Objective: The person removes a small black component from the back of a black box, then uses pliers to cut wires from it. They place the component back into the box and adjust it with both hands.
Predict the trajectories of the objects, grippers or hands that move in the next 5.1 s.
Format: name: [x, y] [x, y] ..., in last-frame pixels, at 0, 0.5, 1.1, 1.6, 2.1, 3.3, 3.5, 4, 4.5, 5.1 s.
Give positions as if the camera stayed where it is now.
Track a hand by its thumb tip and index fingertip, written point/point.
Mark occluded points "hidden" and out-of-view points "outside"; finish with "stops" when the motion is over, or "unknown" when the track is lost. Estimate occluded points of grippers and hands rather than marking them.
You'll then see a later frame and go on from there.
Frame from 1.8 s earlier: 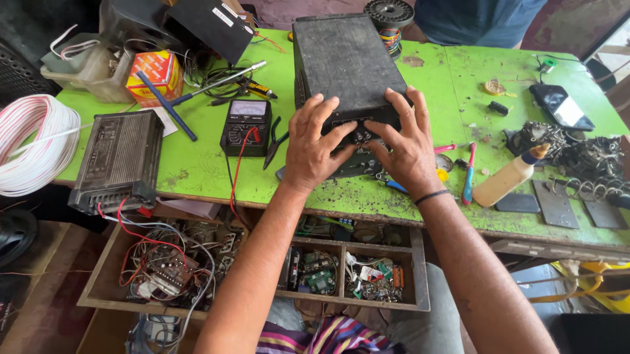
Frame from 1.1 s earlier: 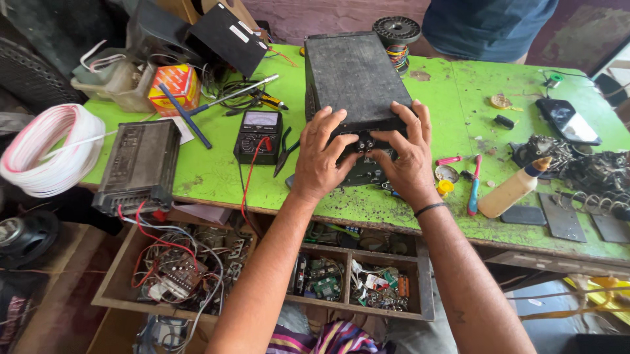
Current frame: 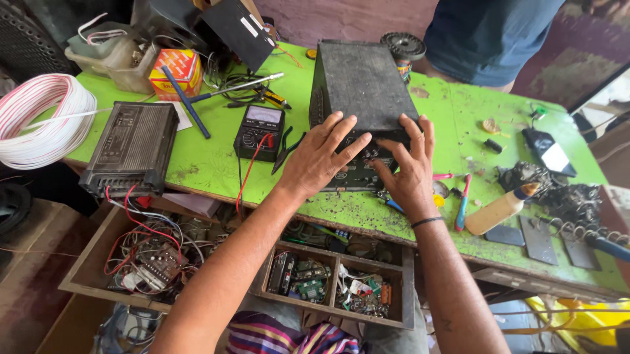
small black connector board with metal sockets: [370, 153] [375, 153] hidden hidden hidden [368, 206] [371, 200] [372, 201] [374, 192] [384, 168]
left hand: [341, 152]/[371, 136] [356, 164]/[365, 133] [357, 154]/[372, 133] [357, 155]/[372, 136] [365, 165]/[374, 131] [364, 196]/[371, 194] [373, 201]/[378, 185] [367, 194]/[369, 188] [369, 200]/[371, 188] [368, 193]/[367, 186]
right hand: [372, 166]/[381, 144] [375, 164]/[384, 146] [379, 207]/[383, 199] [380, 219]/[393, 202] [394, 186]/[399, 177] [366, 220]/[376, 194] [358, 226]/[378, 188] [363, 215]/[381, 183] [374, 210]/[386, 181] [379, 176]/[392, 161]

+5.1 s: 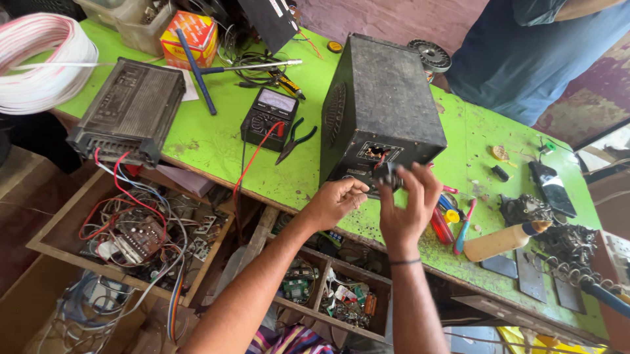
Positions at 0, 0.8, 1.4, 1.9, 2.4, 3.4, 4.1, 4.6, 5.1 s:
small black connector board with metal sockets: [388, 176] [375, 162] [371, 162] [372, 160] [374, 161] [363, 165] [339, 163] [372, 163] [379, 161]
left hand: [365, 199]/[366, 191] [361, 170]/[369, 150] [355, 170]/[364, 150] [364, 170]/[364, 151] [370, 168]/[367, 153] [358, 167]/[356, 156] [336, 171]/[334, 151] [370, 168]/[371, 146] [365, 170]/[371, 147]
right hand: [381, 183]/[398, 171] [372, 174]/[391, 158] [371, 171]/[382, 160] [373, 168]/[379, 162] [374, 168]/[378, 161] [397, 203]/[393, 202] [384, 212]/[383, 209] [376, 174]/[387, 155] [387, 172]/[395, 154]

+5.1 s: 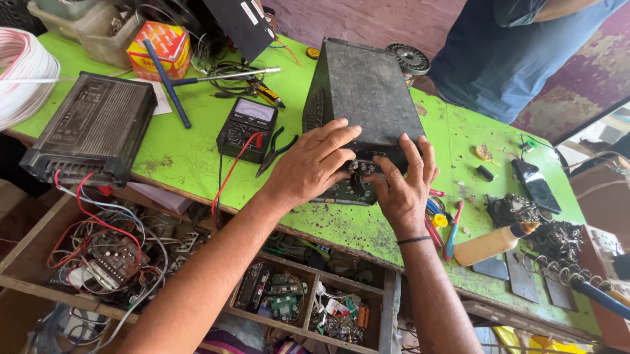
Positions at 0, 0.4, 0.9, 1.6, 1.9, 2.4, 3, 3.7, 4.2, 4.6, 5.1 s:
right hand: [370, 178]/[377, 160] [369, 176]/[377, 161] [370, 178]/[376, 160] [368, 179]/[375, 160] [368, 180]/[375, 160] [364, 180]/[378, 157] [394, 196]/[395, 195] [375, 210]/[373, 205] stops

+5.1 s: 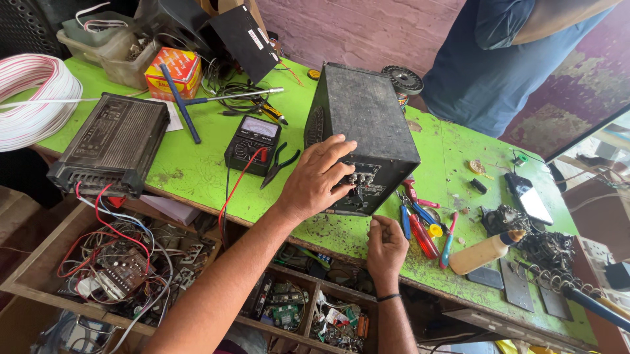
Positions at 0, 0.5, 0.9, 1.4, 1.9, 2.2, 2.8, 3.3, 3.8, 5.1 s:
small black connector board with metal sockets: [360, 178] [361, 178] [358, 184] [357, 186] [361, 184] [361, 185] [360, 188] [358, 190] [359, 187] [385, 211]
left hand: [351, 188]/[348, 170] [351, 187]/[349, 171] [360, 205]/[338, 181] [360, 206]/[337, 186] [359, 199]/[344, 176] [361, 200]/[343, 175] [359, 200]/[338, 181] [349, 194]/[338, 183] [348, 199]/[334, 187] [335, 185]/[324, 187]
right hand: [374, 221]/[373, 219] [376, 221]/[374, 219] [375, 221]/[374, 219] [376, 222]/[374, 219] [375, 222]/[373, 220] [374, 222]/[372, 220] [373, 222]/[372, 220] [354, 199]/[367, 180] [352, 204]/[369, 186] [379, 219]/[396, 206]

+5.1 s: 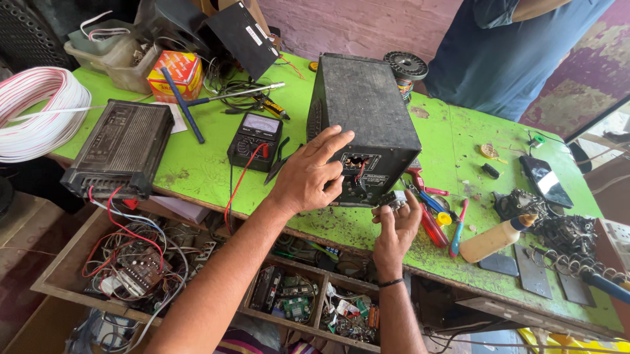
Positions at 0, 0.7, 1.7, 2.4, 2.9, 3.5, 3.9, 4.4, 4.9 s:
small black connector board with metal sockets: [392, 201] [388, 205] [415, 194] [376, 167] [374, 169] [373, 169] [370, 168] [369, 167] [364, 171]
left hand: [338, 176]/[327, 179] [344, 175]/[334, 174] [351, 149]/[357, 135] [353, 150]/[361, 135] [361, 153]/[360, 135] [355, 155]/[358, 136] [348, 153]/[359, 136] [347, 152]/[359, 136] [361, 178]/[355, 139]
right hand: [386, 209]/[404, 194] [382, 209]/[397, 192] [420, 199]/[428, 192] [378, 177]/[390, 170] [373, 177]/[385, 176] [359, 180]/[384, 171] [353, 179]/[385, 167] [355, 178]/[383, 167] [347, 178]/[376, 172]

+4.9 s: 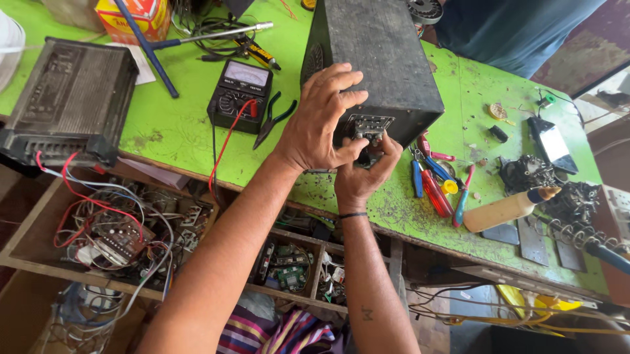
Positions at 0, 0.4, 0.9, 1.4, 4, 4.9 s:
small black connector board with metal sockets: [369, 132] [368, 130] [365, 133] [382, 159] [359, 139] [351, 137]
left hand: [366, 140]/[363, 94] [368, 140]/[356, 95] [365, 140]/[350, 97] [360, 137]/[349, 70] [211, 216]/[140, 162] [351, 147]/[346, 123]
right hand: [347, 139]/[381, 133] [344, 137]/[377, 135] [344, 140]/[374, 135] [362, 163]/[393, 160] [337, 143]/[373, 138] [334, 142]/[363, 139]

